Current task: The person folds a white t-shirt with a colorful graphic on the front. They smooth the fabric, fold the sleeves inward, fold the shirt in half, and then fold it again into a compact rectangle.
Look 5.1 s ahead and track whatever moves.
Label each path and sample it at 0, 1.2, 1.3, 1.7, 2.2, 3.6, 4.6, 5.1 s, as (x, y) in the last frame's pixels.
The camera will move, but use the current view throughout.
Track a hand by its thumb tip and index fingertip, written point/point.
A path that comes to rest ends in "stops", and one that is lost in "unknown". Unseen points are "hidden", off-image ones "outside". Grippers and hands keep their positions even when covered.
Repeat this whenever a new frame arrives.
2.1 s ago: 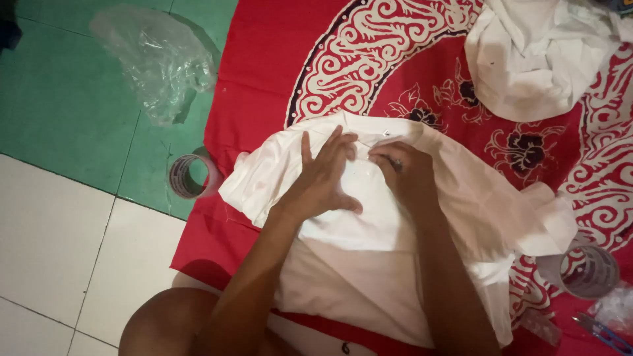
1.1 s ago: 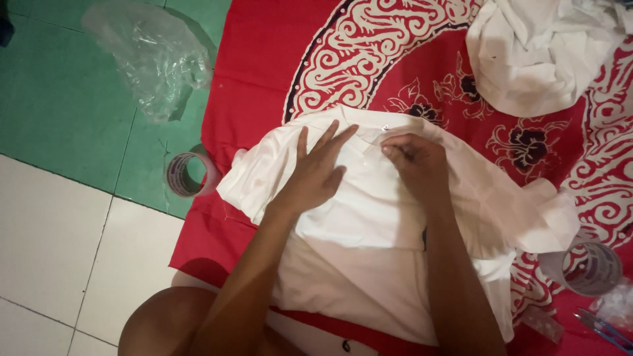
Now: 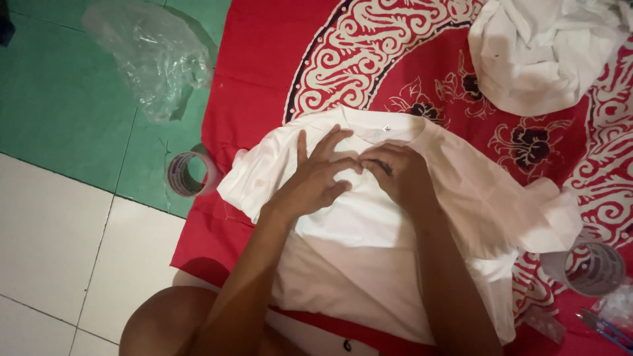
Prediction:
piece of clear tape: (372, 164) (378, 152) (377, 148) (373, 150) (376, 170) (378, 168) (370, 166) (385, 158)
left hand: (350, 186)/(357, 174) (377, 184)/(365, 145) (377, 177)/(370, 153) (359, 166)/(369, 161) (355, 204)/(359, 148) (349, 213)/(363, 144) (352, 210)/(359, 135) (352, 211)/(357, 133)
right hand: (362, 162)/(355, 157) (378, 167)/(386, 148) (377, 166)/(388, 148) (358, 189)/(374, 133) (357, 175)/(356, 165) (361, 170)/(361, 165) (362, 168)/(365, 157) (369, 174)/(372, 164)

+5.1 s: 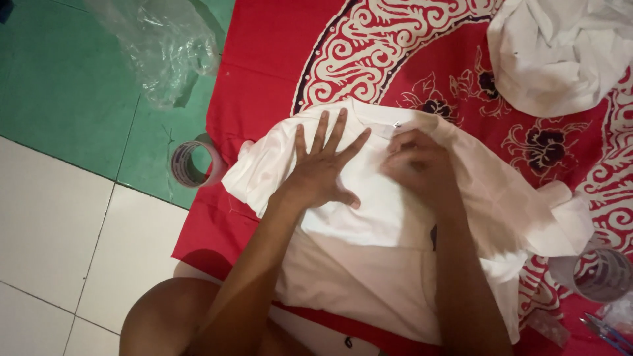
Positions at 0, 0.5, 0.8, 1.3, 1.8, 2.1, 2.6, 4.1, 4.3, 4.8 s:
piece of clear tape: (398, 156) (383, 166) (378, 165) (397, 157) (391, 160) (381, 158) (389, 153) (389, 157) (382, 156) (383, 152)
left hand: (360, 209)/(369, 130) (360, 210)/(369, 130) (361, 210)/(369, 130) (360, 209)/(369, 130) (366, 190)/(369, 130) (367, 196)/(370, 131) (366, 197)/(371, 129) (361, 171)/(357, 131) stops
right hand: (379, 172)/(383, 163) (360, 173)/(369, 160) (368, 168)/(371, 159) (391, 160)/(394, 154) (368, 163)/(379, 147) (367, 165)/(378, 147) (378, 159)/(387, 146) (373, 164)/(378, 138) (370, 169)/(378, 138) (376, 160)/(380, 133)

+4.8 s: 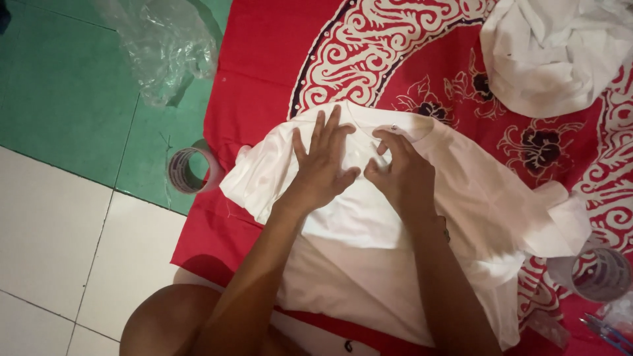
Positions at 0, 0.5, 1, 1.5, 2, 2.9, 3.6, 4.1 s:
piece of clear tape: (379, 153) (388, 154) (399, 148) (381, 164) (373, 160) (371, 161) (387, 159) (392, 152)
left hand: (356, 172)/(354, 132) (359, 191)/(371, 139) (358, 197)/(368, 136) (363, 201)/(370, 138) (357, 184)/(367, 134) (356, 178)/(369, 133) (360, 201)/(367, 132) (363, 204)/(367, 130)
right hand: (372, 162)/(375, 134) (379, 158)/(381, 146) (400, 155)/(410, 138) (363, 169)/(364, 153) (364, 172)/(370, 146) (365, 179)/(371, 149) (374, 165)/(375, 155) (375, 163)/(384, 141)

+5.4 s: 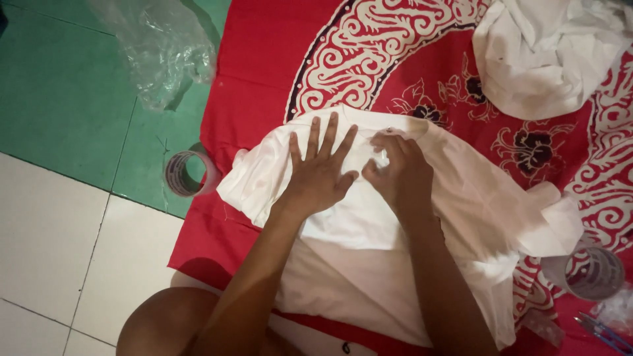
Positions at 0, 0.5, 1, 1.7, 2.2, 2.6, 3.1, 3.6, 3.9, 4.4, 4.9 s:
piece of clear tape: (380, 157) (386, 155) (391, 152) (435, 134) (599, 193) (594, 255) (621, 281) stops
left hand: (355, 173)/(355, 127) (363, 179)/(361, 131) (363, 198)/(360, 131) (363, 213)/(364, 130) (364, 203)/(355, 150) (322, 196)/(308, 157) (292, 181)/(271, 153) (379, 288)/(382, 240) (385, 250)/(388, 229) (378, 224)/(385, 219) (300, 158)/(297, 138)
right hand: (370, 161)/(374, 142) (375, 154)/(379, 143) (399, 147)/(403, 135) (443, 122)/(445, 116) (624, 190)/outside (595, 250)/(615, 243) outside (439, 262)/(437, 243) (430, 252)/(436, 222) (445, 222)/(442, 221) (483, 211)/(505, 177)

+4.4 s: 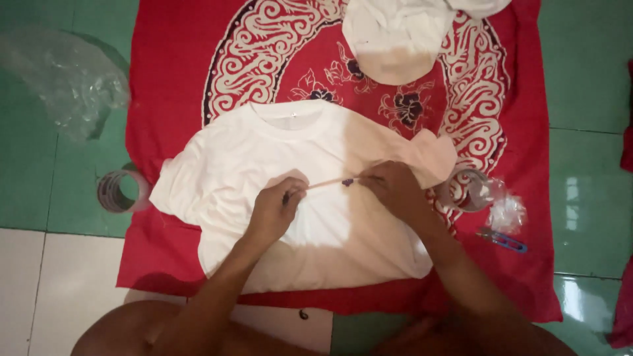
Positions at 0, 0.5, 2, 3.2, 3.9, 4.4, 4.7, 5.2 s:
white t-shirt with colorful graphic: (309, 196) (311, 195) (302, 271) (295, 183) (306, 169) (306, 168) (300, 171) (302, 172)
left hand: (302, 193)/(306, 187) (219, 150)/(210, 132) (125, 205)/(133, 194) (150, 201)/(122, 194) (212, 213)/(199, 199) (241, 247)/(221, 216) (320, 234)/(327, 228) (323, 238)/(325, 237)
right hand: (356, 177)/(357, 179) (382, 161)/(388, 129) (462, 231)/(441, 235) (474, 195)/(466, 191) (334, 224)/(334, 217) (329, 223)/(330, 219) (407, 252)/(396, 238) (509, 248)/(519, 232)

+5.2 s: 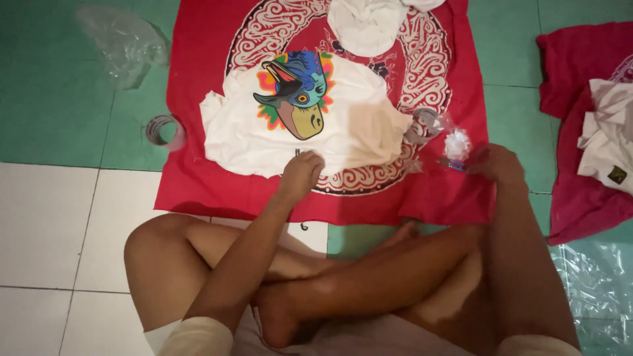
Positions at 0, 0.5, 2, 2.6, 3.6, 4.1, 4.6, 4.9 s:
blue thread snips: (453, 164) (456, 167) (338, 154) (331, 161) (443, 162) (453, 192) stops
left hand: (320, 167)/(323, 167) (312, 158)/(316, 161) (310, 160)/(314, 159) (311, 158)/(315, 157) (192, 143)/(196, 146) (229, 160)/(234, 156) (256, 170)/(252, 162) (257, 170)/(259, 168)
right hand: (465, 173)/(473, 161) (461, 181)/(477, 170) (329, 160)/(333, 150) (325, 167)/(325, 158) (444, 163)/(452, 175) (428, 189)/(461, 200) (442, 186)/(456, 186) (443, 184)/(460, 179)

